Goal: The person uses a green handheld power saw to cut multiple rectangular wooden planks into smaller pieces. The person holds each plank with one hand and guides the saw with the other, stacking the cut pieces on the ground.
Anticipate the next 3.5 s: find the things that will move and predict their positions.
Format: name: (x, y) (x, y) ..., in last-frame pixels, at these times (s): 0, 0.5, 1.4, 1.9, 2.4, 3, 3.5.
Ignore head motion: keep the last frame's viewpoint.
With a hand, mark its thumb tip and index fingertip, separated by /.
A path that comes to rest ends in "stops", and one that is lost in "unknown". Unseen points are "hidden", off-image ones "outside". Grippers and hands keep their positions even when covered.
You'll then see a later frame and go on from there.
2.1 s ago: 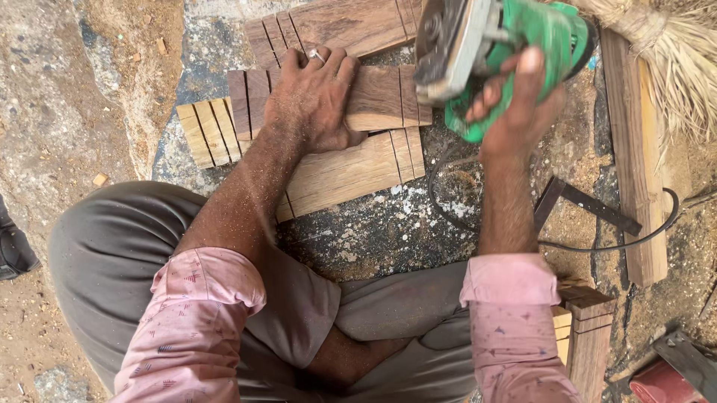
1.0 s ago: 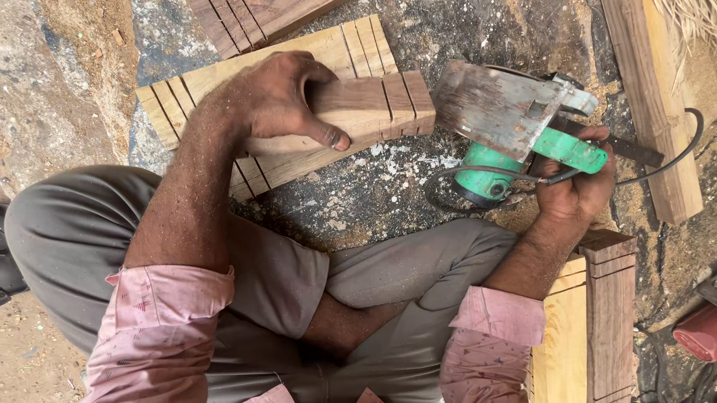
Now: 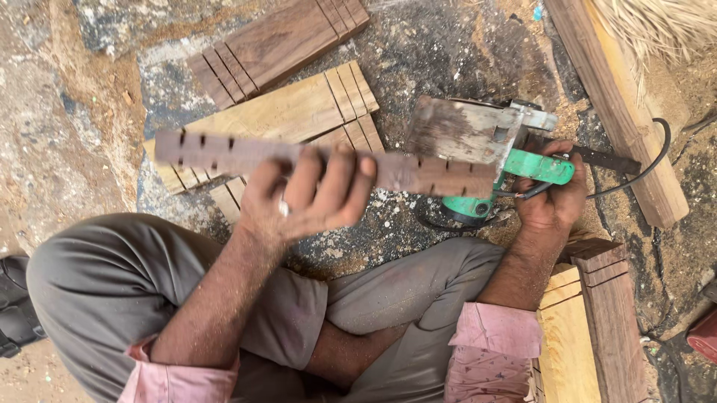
green handheld power saw: (487, 151) (495, 144) (492, 131) (497, 127) (486, 131) (485, 135) (483, 128)
dark brown grooved plank with pale edge: (325, 163) (323, 168) (305, 156) (299, 144) (339, 116) stops
yellow grooved wooden plank: (267, 121) (267, 121) (267, 121) (267, 121) (264, 93) (262, 93) (313, 159)
left hand: (352, 167)/(358, 157) (357, 181)/(354, 165) (278, 63)/outside (358, 178)/(324, 106) (308, 118)/(278, 46) (294, 91)/(280, 54) (347, 185)/(375, 180)
right hand: (581, 154)/(570, 142) (590, 147)/(577, 136) (591, 129)/(578, 118) (594, 127)/(581, 119) (585, 124)/(571, 115) stops

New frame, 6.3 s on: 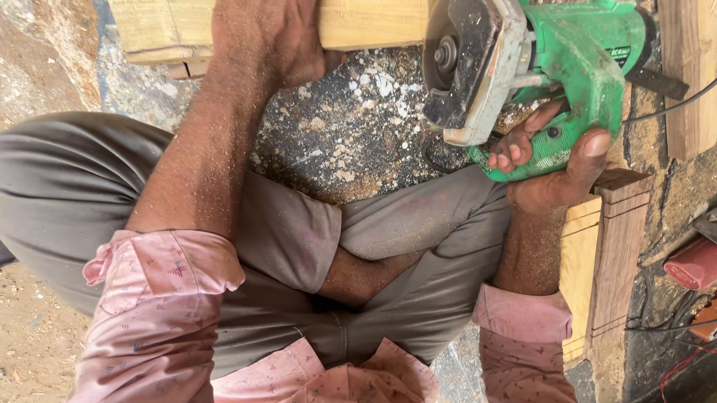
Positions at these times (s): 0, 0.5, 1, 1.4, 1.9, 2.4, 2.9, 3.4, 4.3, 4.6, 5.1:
green handheld power saw: (538, 76) (531, 76) (532, 66) (535, 48) (532, 52) (534, 25) outside (539, 83) outside (549, 58) (534, 80)
yellow grooved wooden plank: hidden hidden (285, 14) (285, 10) (286, 12) (286, 17) (287, 24) (276, 21) (275, 25) (269, 23) outside
right hand: (611, 145)/(539, 132) (604, 153)/(533, 144) (606, 151)/(536, 144) (611, 133)/(540, 124) (605, 130)/(534, 122) (619, 100)/(543, 95) outside (629, 166)/(552, 142) outside (685, 74)/(661, 27) (639, 97)/(645, 89)

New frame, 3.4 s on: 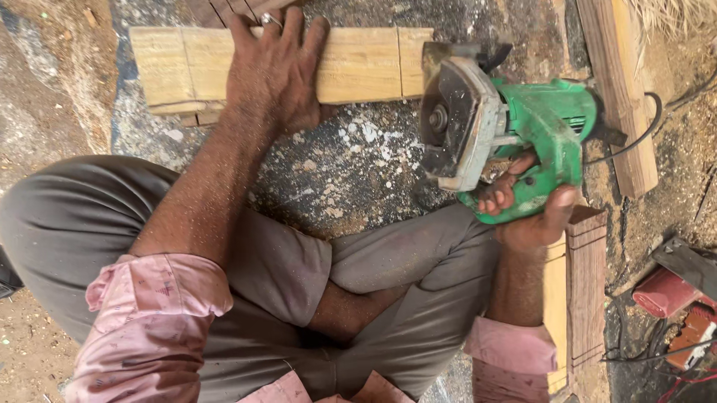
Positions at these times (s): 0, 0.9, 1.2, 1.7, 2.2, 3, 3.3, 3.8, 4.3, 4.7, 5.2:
green handheld power saw: (506, 125) (499, 12) (518, 104) (507, 122) (510, 120) (474, 147) (467, 131) (461, 130) (459, 125) (461, 118) (460, 99)
yellow grooved wooden plank: (283, 67) (283, 72) (278, 70) (188, 36) (248, 79) (255, 81) (255, 77) (257, 75) (259, 73) stops
left hand: (332, 111)/(315, 20) (334, 110)/(316, 23) (333, 110)/(304, 12) (200, 54)/(207, 35) (269, 104)/(233, 106) (316, 121)/(277, 39) (315, 119)/(283, 22) unknown
right hand: (582, 195)/(520, 174) outside (628, 121)/(605, 84) (596, 139)/(600, 133) (604, 140)/(591, 136) (564, 205)/(486, 192) (538, 204)/(476, 184) (540, 206)/(476, 191) (535, 202)/(472, 188) (538, 195)/(476, 183) (538, 168)/(474, 159)

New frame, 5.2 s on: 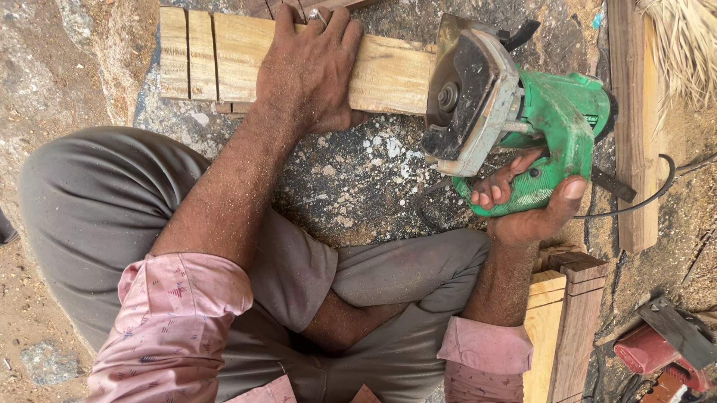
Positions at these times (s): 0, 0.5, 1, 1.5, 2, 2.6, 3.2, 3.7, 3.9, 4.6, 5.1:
green handheld power saw: (515, 114) (525, 61) (532, 147) (530, 95) (543, 70) (505, 129) (511, 129) (506, 130) (498, 127) (626, 143) (487, 176)
yellow grooved wooden plank: (308, 65) (306, 71) (300, 67) (301, 69) (300, 69) (297, 142) (285, 126) (293, 146) stops
brown grooved plank with tan face: (286, 7) (286, 7) (286, 7) (286, 7) (286, 7) (286, 7) (286, 7) outside outside (342, 100) (312, 94)
left hand: (359, 121)/(343, 24) (354, 122)/(341, 26) (358, 115)/(333, 34) (348, 114)/(336, 25) (356, 117)/(332, 24) (341, 201)/(352, 121) (334, 156)/(344, 107) (321, 2)/outside unknown
right hand: (592, 190)/(520, 175) (594, 106)/(525, 93) (619, 218)/(542, 193) (586, 165)/(531, 145) (684, 72)/(627, 33) (595, 149)/(597, 136) (604, 152)/(610, 134) (593, 145)/(593, 141) (592, 143)/(591, 136) outside/(648, 169) (577, 239)/(499, 212)

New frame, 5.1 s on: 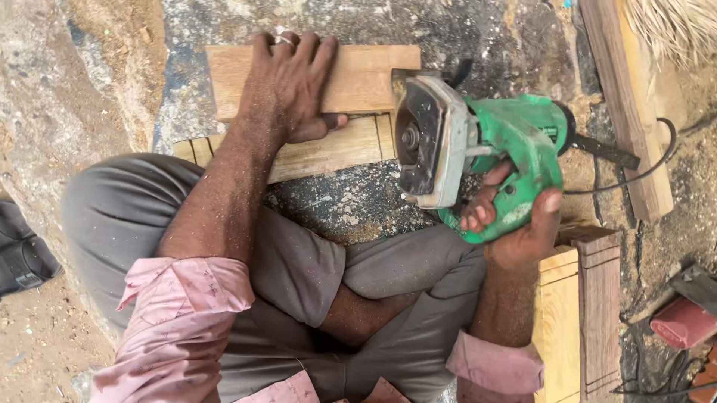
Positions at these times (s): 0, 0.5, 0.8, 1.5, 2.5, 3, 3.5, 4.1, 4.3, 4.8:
green handheld power saw: (482, 148) (474, 135) (474, 132) (476, 130) (474, 106) (474, 92) (470, 68) (484, 118) (490, 129) (491, 75)
right hand: (571, 197)/(497, 184) (544, 203)/(485, 188) (544, 204)/(484, 188) (541, 204)/(486, 186) (542, 170)/(486, 164) (542, 148)/(486, 143) (535, 116)/(486, 115) (565, 167)/(497, 148) (551, 200)/(497, 178) (540, 124)/(504, 110)

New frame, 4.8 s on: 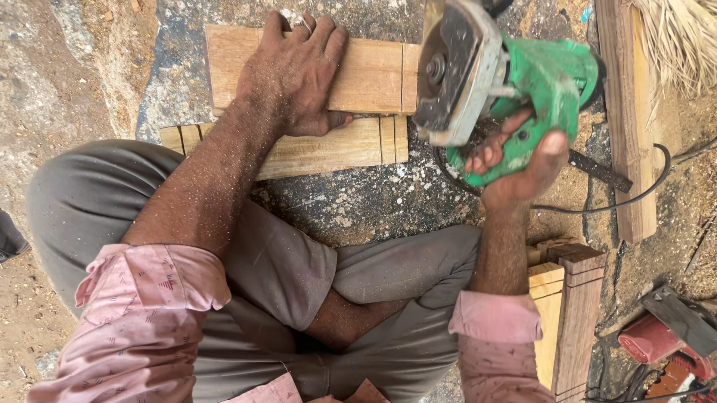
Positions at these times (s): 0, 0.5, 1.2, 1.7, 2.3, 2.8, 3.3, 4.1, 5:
green handheld power saw: (506, 84) (523, 61) (576, 130) (485, 132) (470, 123) (469, 118) (468, 108) (466, 77) (456, 31)
brown grooved plank with tan face: (319, 72) (319, 60) (319, 69) (311, 61) (312, 65) (313, 64) (312, 65) (307, 65) (306, 64)
left hand: (340, 125)/(329, 29) (353, 104)/(335, 0) (326, 121)/(330, 35) (340, 112)/(326, 15) (333, 103)/(325, 13) (332, 105)/(321, 17) (332, 106)/(324, 17) (330, 111)/(322, 23) (331, 111)/(322, 27)
right hand: (554, 136)/(516, 120) (691, 16)/(618, 1) outside/(620, 154) (579, 211)/(499, 176) (542, 193)/(482, 177) (542, 186)/(481, 175) (540, 176)/(480, 161) (538, 134)/(478, 125) (548, 24)/(473, 30)

